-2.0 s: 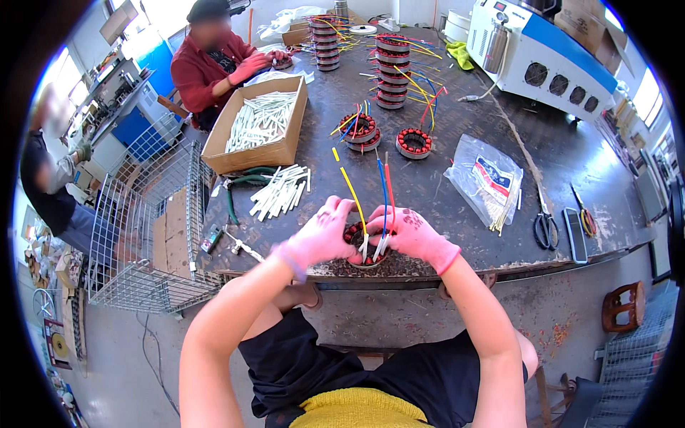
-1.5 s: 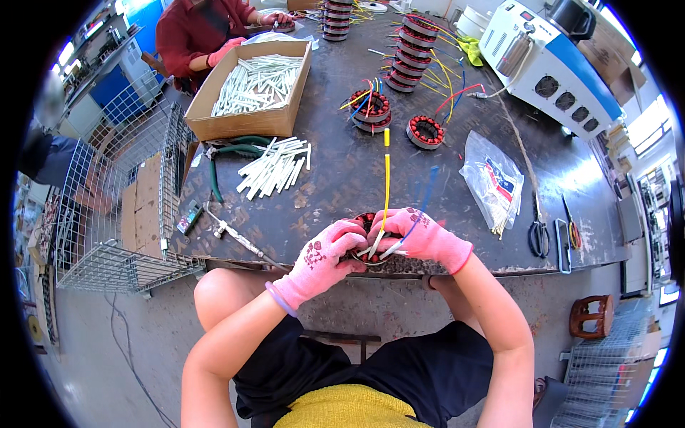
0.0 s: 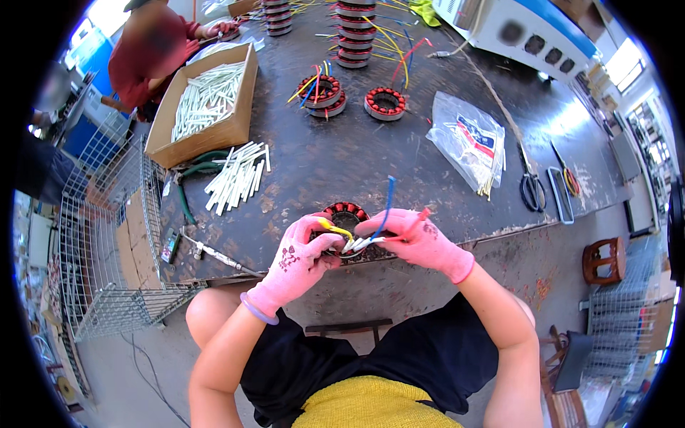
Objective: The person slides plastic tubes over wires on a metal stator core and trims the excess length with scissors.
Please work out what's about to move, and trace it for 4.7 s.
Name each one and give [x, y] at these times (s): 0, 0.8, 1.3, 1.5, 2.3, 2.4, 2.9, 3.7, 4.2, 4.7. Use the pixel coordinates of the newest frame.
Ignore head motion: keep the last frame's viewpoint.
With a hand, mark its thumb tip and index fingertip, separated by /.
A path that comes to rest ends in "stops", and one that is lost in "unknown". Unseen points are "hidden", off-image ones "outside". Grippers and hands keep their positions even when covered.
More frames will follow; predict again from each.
white cable tie: hidden hidden hidden hidden hidden hidden hidden [494, 219] [374, 287] [375, 286]
left hand: [334, 262]/[339, 243] [341, 276]/[366, 259] [327, 253]/[330, 250] [327, 261]/[330, 256] [331, 253]/[337, 236] [333, 258]/[338, 235] [325, 256]/[332, 239] [336, 254]/[341, 238] [337, 256]/[345, 238] [339, 256]/[347, 238]
right hand: [377, 242]/[362, 227] [361, 247]/[353, 231] [359, 257]/[353, 239] [354, 259]/[351, 248] [353, 256]/[355, 247] [351, 254]/[354, 247] [439, 219]/[444, 208] [502, 249]/[503, 247] [407, 320]/[400, 318] [400, 322]/[398, 325]

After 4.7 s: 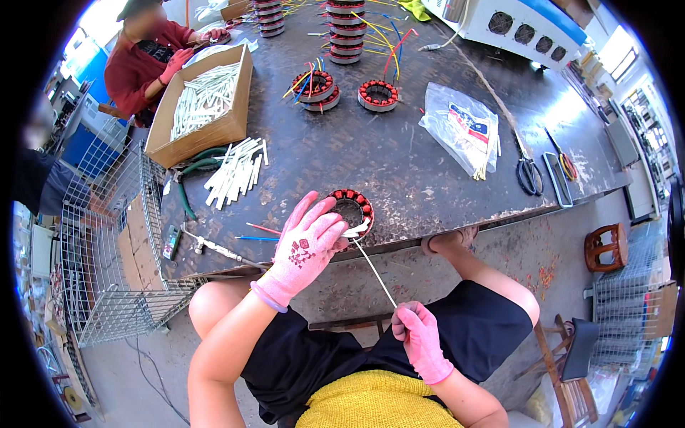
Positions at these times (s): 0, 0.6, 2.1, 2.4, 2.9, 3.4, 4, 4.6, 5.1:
white cable tie: [376, 274] [366, 270] [360, 240] [360, 239] [361, 239] [359, 237] [357, 243] [360, 244] [365, 232]
left hand: [338, 245]/[345, 225] [339, 243]/[345, 224] [342, 245]/[356, 229] [341, 244]/[355, 227] [341, 244]/[356, 227] [341, 243]/[356, 227] [347, 240]/[352, 221] [356, 234]/[355, 221] [353, 237]/[356, 217]
right hand: [402, 309]/[400, 313] [383, 301]/[381, 301] [366, 246]/[357, 254] [365, 243]/[356, 251] [367, 247]/[356, 254] [361, 239]/[353, 250] [359, 232]/[358, 220] [358, 227]/[355, 218] [373, 236]/[366, 214]

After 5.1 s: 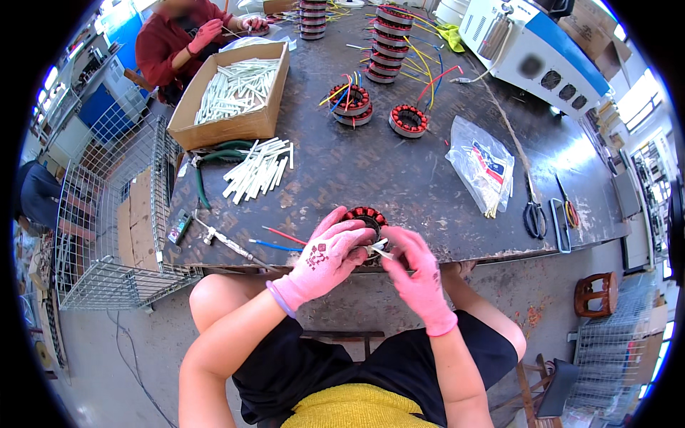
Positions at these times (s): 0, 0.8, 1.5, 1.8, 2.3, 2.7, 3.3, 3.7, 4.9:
white cable tie: [380, 251] [361, 203] [361, 226] [358, 228] [360, 230] [366, 225] [389, 223] [400, 228] [397, 230]
white cable tie: hidden hidden hidden [482, 220] [491, 212] [486, 222] [378, 292] [384, 290] [378, 253]
left hand: [366, 254]/[373, 236] [365, 260]/[366, 246] [353, 256]/[369, 241] [350, 255]/[370, 239] [352, 255]/[369, 239] [356, 254]/[370, 239] [358, 257]/[366, 243] [365, 260]/[375, 243] [365, 259]/[367, 244]
right hand: [387, 256]/[384, 234] [364, 211]/[363, 214] [485, 222]/[488, 217] [483, 239]/[485, 229] [476, 246]/[476, 236] [470, 265]/[473, 252] [384, 343]/[389, 339] [384, 342]/[389, 338] [380, 294]/[383, 285]

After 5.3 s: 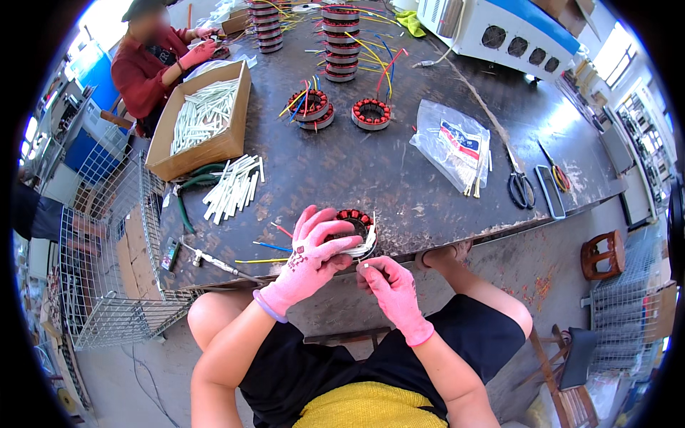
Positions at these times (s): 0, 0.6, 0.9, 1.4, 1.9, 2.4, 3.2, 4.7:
white cable tie: [374, 224] [378, 225] [379, 224] [380, 226] [382, 225] [367, 210] [356, 222] [359, 228]
white cable tie: [361, 263] [364, 259] [363, 257] [364, 261] [371, 252] [375, 266] [355, 238] [346, 243]
white cable tie: hidden hidden hidden hidden hidden hidden [478, 181] [421, 267]
right hand: [366, 270]/[358, 268] [364, 269]/[360, 272] [362, 261]/[358, 270] [368, 259]/[374, 260] [380, 250]/[376, 245] [366, 272]/[362, 268] [473, 203]/[471, 196] [444, 288]/[446, 285]

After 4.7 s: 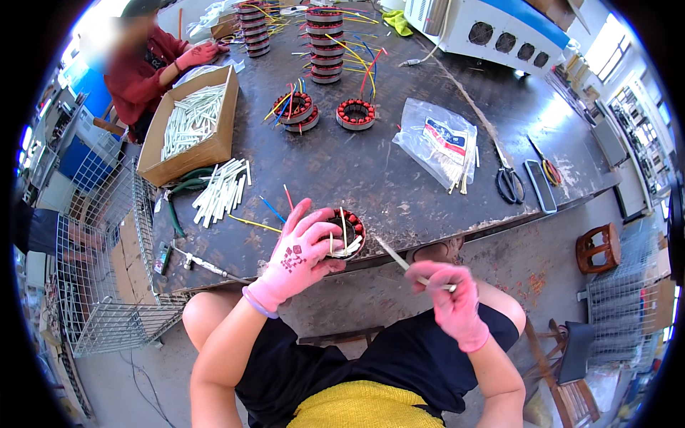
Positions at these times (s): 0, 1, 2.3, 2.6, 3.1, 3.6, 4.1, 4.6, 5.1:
white cable tie: [344, 228] [336, 230] [350, 238] [352, 239] [350, 233] [349, 214] [344, 213] [348, 212] [357, 226]
white cable tie: [331, 243] [319, 247] [327, 274] [329, 272] [333, 256] [347, 236] [344, 240] [353, 239] [367, 255]
white cable tie: [405, 264] [355, 258] [360, 252] [360, 253] [360, 248] [366, 261] [365, 259] [377, 239] [387, 244]
left hand: [338, 268]/[341, 247] [336, 269]/[334, 243] [344, 269]/[357, 241] [345, 268]/[358, 240] [351, 261]/[356, 244] [358, 253]/[353, 243] [355, 253]/[349, 242] [359, 256]/[355, 242] [354, 266]/[349, 247]
right hand: [429, 285]/[430, 282] [364, 284]/[362, 273] [364, 259]/[358, 268] [364, 259]/[359, 270] [357, 252]/[356, 263] [372, 233]/[374, 233] [362, 246]/[356, 234] [383, 234]/[383, 214] [367, 255]/[362, 248]

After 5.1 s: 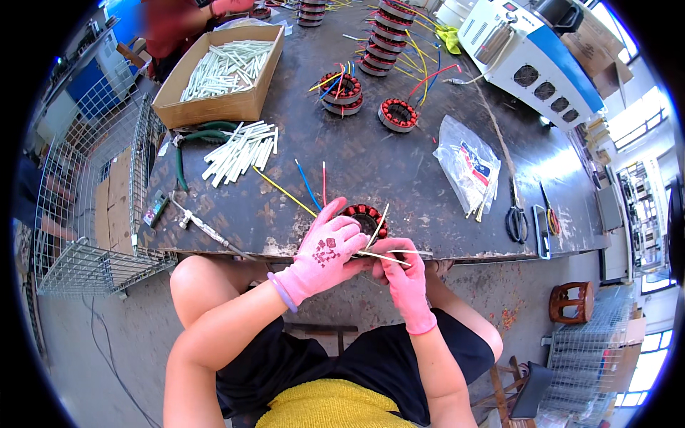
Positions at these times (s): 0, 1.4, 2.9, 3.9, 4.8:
stator core with red coils and colored wires: [363, 230] [370, 246] [350, 222] [350, 222] [362, 226]
white cable tie: [379, 226] [393, 270] [303, 251] [300, 261] [364, 221]
white cable tie: [383, 258] [370, 292] [305, 206] [305, 206] [366, 288]
black-handled scissors: [516, 216] [511, 220] [380, 301] [409, 308] [515, 226]
left hand: [363, 265]/[364, 245] [350, 279]/[376, 264] [307, 245]/[315, 250] [321, 259]/[307, 228] [346, 257]/[354, 230]
right hand: [382, 257]/[379, 249] [509, 220]/[514, 228] [371, 304]/[359, 322] [404, 327]/[401, 333] [363, 264]/[362, 249]

